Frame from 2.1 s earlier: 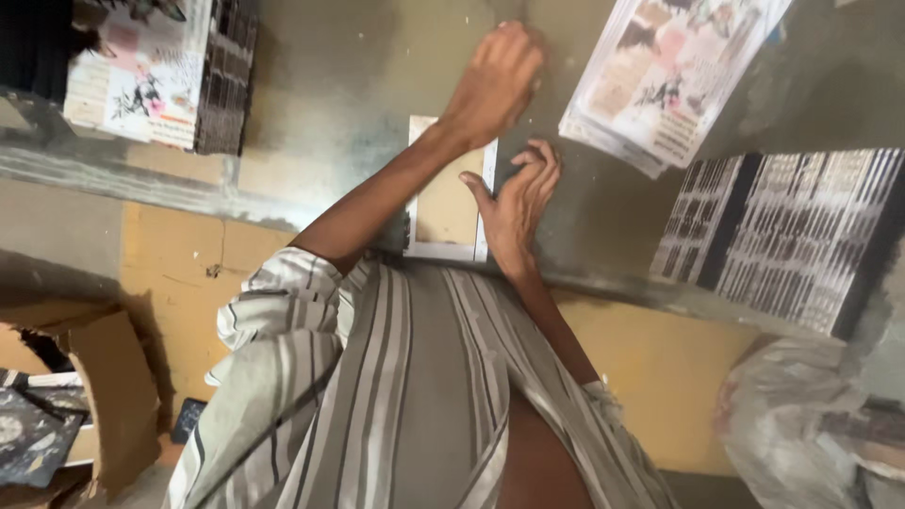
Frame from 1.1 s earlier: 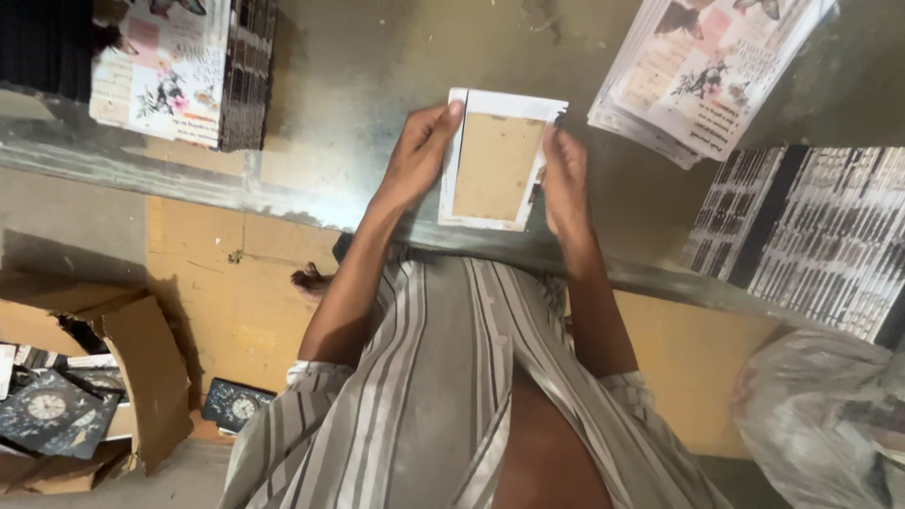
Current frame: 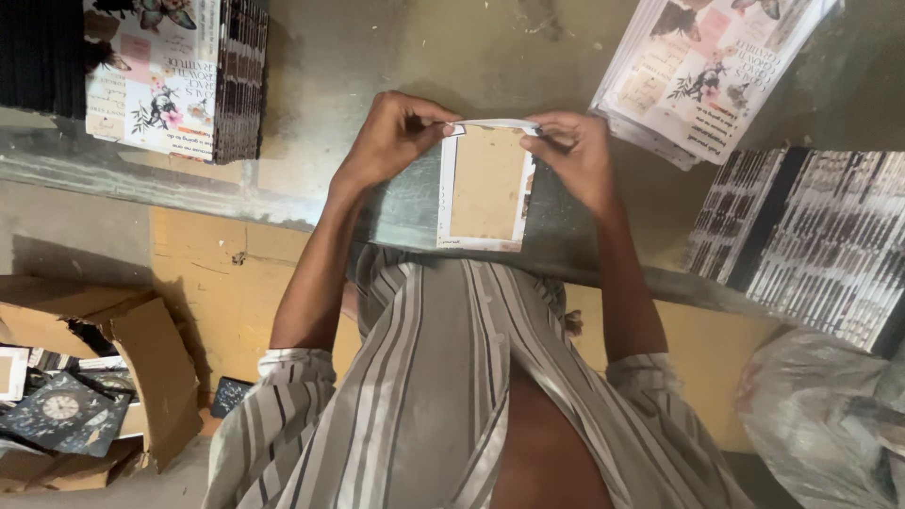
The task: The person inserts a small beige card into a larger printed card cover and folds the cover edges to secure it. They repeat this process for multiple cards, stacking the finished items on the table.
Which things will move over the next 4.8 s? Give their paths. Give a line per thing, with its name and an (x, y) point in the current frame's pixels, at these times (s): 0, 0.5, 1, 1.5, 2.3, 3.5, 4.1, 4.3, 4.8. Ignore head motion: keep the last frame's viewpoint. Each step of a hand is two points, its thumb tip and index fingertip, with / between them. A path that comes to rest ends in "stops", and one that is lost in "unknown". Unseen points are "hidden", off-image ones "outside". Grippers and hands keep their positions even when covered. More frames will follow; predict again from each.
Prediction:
beige card with floral printed cover: (486, 184) (474, 188) (475, 186) (469, 200) (470, 196) (323, 40) (27, 96) (71, 94) (101, 56)
left hand: (447, 135)/(462, 125) (455, 163)/(482, 132) (481, 38)/(484, 18) (526, 99)/(539, 55) (499, 106)/(491, 85) (286, 76)/(295, 58) (116, 103)/(90, 74) (67, 144)/(23, 115) (178, 118)/(128, 75)
right hand: (524, 142)/(526, 126) (490, 191)/(501, 127) (494, 182)/(500, 141) (482, 181)/(564, 127) (472, 230)/(559, 151) (549, 169)/(572, 135) (578, 180)/(600, 155) (588, 173)/(609, 150) (612, 137)/(641, 113)

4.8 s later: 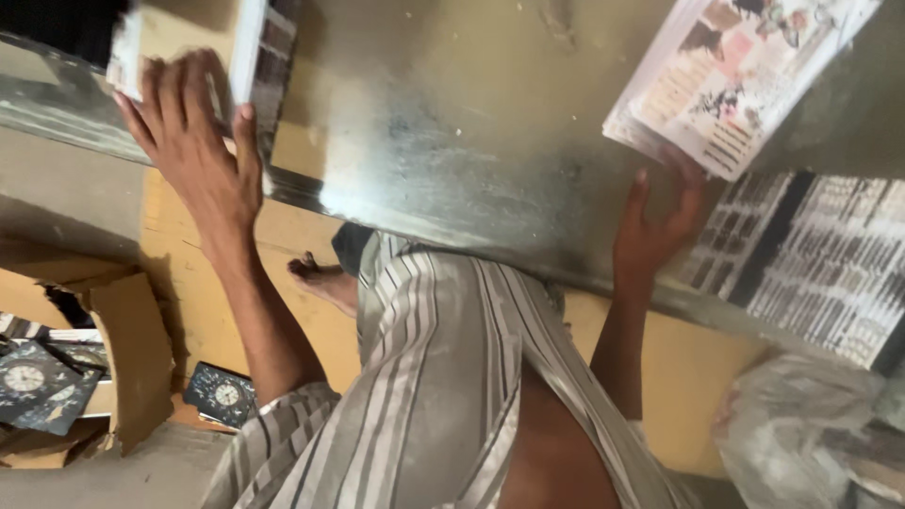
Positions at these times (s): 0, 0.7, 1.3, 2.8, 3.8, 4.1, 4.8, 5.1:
beige card with floral printed cover: (191, 40) (170, 55) stops
beige card with floral printed cover: (749, 68) (749, 68) (749, 68) (739, 109) (767, 194) (697, 255) (547, 199) (547, 199)
left hand: (231, 106)/(186, 59) (428, 136)/(416, 97) (391, 137)/(392, 102) (487, 206)/(496, 183) (515, 237)/(520, 220) (455, 279)/(462, 271) (378, 254)/(373, 243) (399, 254)/(383, 248)
right hand: (643, 175)/(674, 155) (627, 122)/(676, 89) (637, 128)/(673, 105) (650, 130)/(653, 125) (885, 245)/(858, 219) (808, 311)/(779, 288) (663, 257)/(685, 257) (580, 325)/(586, 319)

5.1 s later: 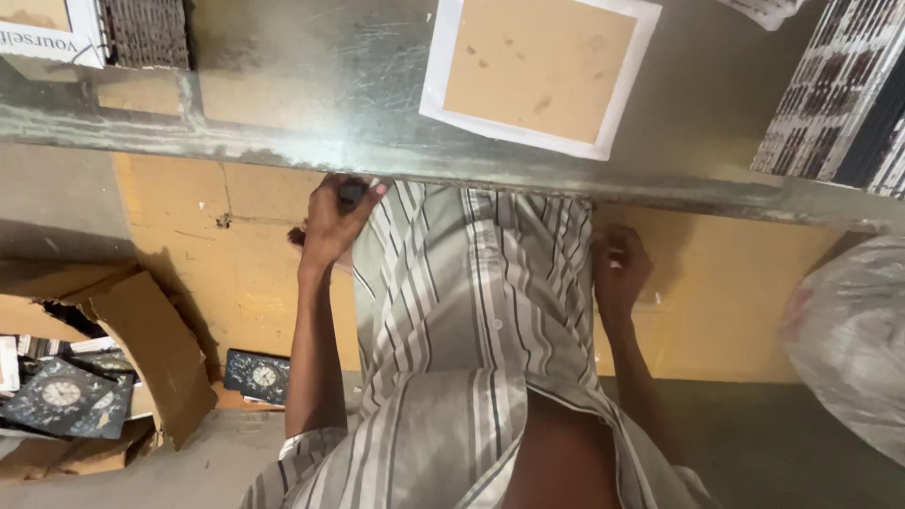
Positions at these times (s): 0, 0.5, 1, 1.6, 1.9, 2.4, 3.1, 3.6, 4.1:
beige card with floral printed cover: (539, 64) (539, 64) (539, 64) (539, 64) (539, 64) (525, 31) (509, 64) (485, 49) outside
left hand: (382, 190)/(365, 189) (373, 170)/(363, 181) (376, 152)/(365, 146) (399, 133)/(385, 99) (363, 163)/(355, 151) (435, 60)/(428, 43) outside (453, 58)/(476, 21) outside
right hand: (604, 237)/(610, 229) (571, 207)/(576, 199) (582, 142)/(597, 128) (574, 152)/(590, 143) (573, 203)/(585, 192) (564, 106)/(628, 24) (522, 91)/(594, 2) (503, 46)/outside outside

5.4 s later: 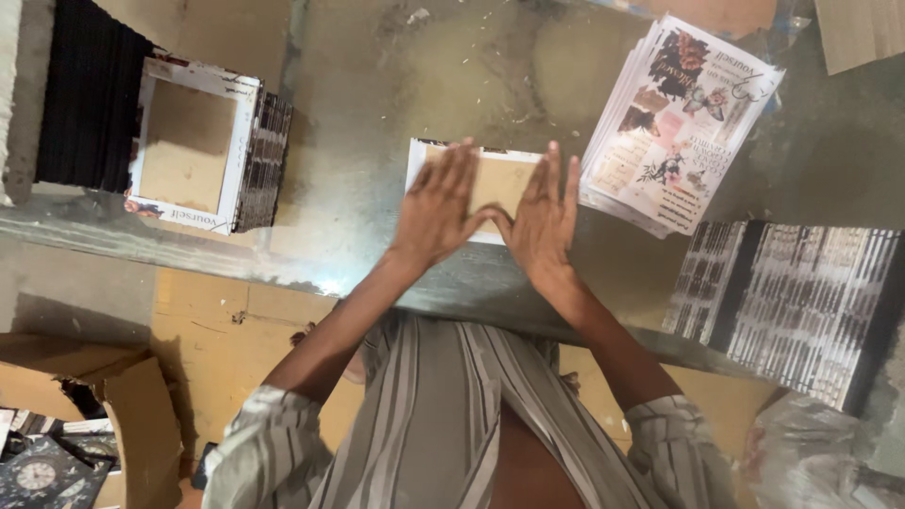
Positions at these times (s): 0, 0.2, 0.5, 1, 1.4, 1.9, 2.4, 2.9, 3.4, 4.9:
beige card with floral printed cover: (485, 191) (488, 190) (486, 197) (470, 171) (463, 234) (465, 201) (471, 200) (466, 205) (452, 205) (482, 196)
left hand: (493, 205)/(465, 146) (430, 179)/(388, 129) (468, 155)/(447, 139) (407, 207)/(422, 155) (433, 226)/(469, 191) (427, 190)/(453, 157) (433, 204)/(456, 180) (414, 209)/(375, 157) (435, 170)/(406, 191) (440, 170)/(466, 176)
right hand: (487, 209)/(545, 158) (489, 207)/(567, 155) (453, 228)/(529, 150) (503, 216)/(497, 199) (500, 234)/(506, 213) (517, 193)/(507, 173) (472, 225)/(500, 166) (477, 233)/(529, 180) (450, 245)/(506, 192) (529, 200)/(517, 183)

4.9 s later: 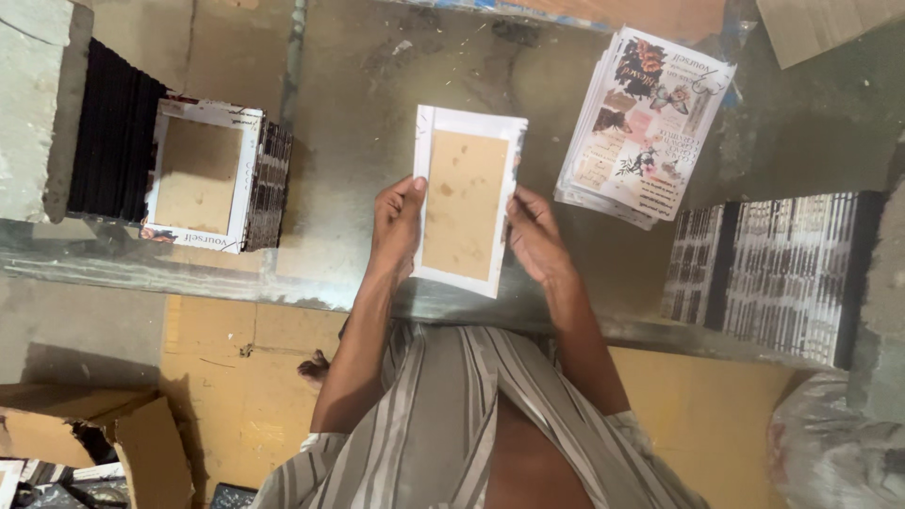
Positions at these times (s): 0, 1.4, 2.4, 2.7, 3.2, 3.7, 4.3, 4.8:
beige card with floral printed cover: (465, 201) (455, 217) (450, 218) (451, 237) (442, 234) (445, 234) (440, 234) (445, 228)
left hand: (422, 177)/(448, 183) (412, 150)/(433, 171) (428, 159)/(436, 162) (427, 194)/(424, 147) (430, 207)/(439, 172) (407, 114)/(428, 104) (493, 113)/(507, 74) (519, 156)/(530, 131)
right hand: (511, 203)/(499, 188) (502, 150)/(484, 159) (478, 170)/(483, 153) (473, 183)/(488, 166) (448, 223)/(449, 163) (455, 220)/(453, 182) (444, 209)/(511, 152) (447, 207)/(527, 160)

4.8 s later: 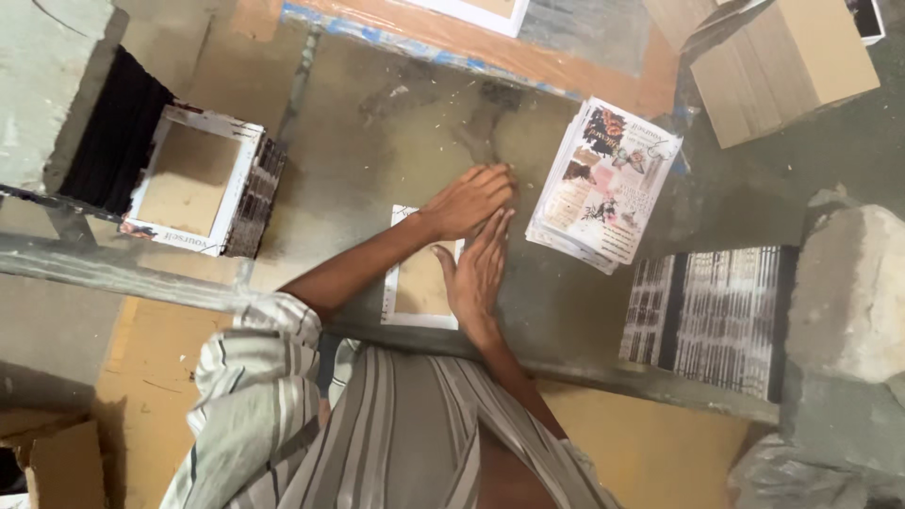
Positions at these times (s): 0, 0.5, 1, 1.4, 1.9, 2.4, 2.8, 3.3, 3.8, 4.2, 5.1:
beige card with floral printed cover: (427, 269) (424, 270) (472, 254) (453, 269) (445, 278) (438, 278) (437, 284) (435, 281) (433, 286) (426, 289) (426, 285)
left hand: (498, 209)/(509, 189) (456, 215)/(430, 219) (424, 270)/(434, 261) (413, 221)/(429, 244) (425, 236)/(434, 237) (402, 235)/(413, 226) (416, 269)/(422, 230) (388, 159)/(395, 144) (460, 207)/(477, 175) (476, 207)/(484, 186) (419, 243)/(399, 242)
right hand: (430, 250)/(506, 213) (428, 298)/(494, 236) (488, 244)/(486, 227) (502, 227)/(480, 234) (477, 241)/(470, 239) (465, 243)/(466, 227) (457, 247)/(457, 238) (440, 277)/(444, 230) (437, 275)/(474, 229) (430, 281)/(473, 247) (413, 331)/(457, 266)

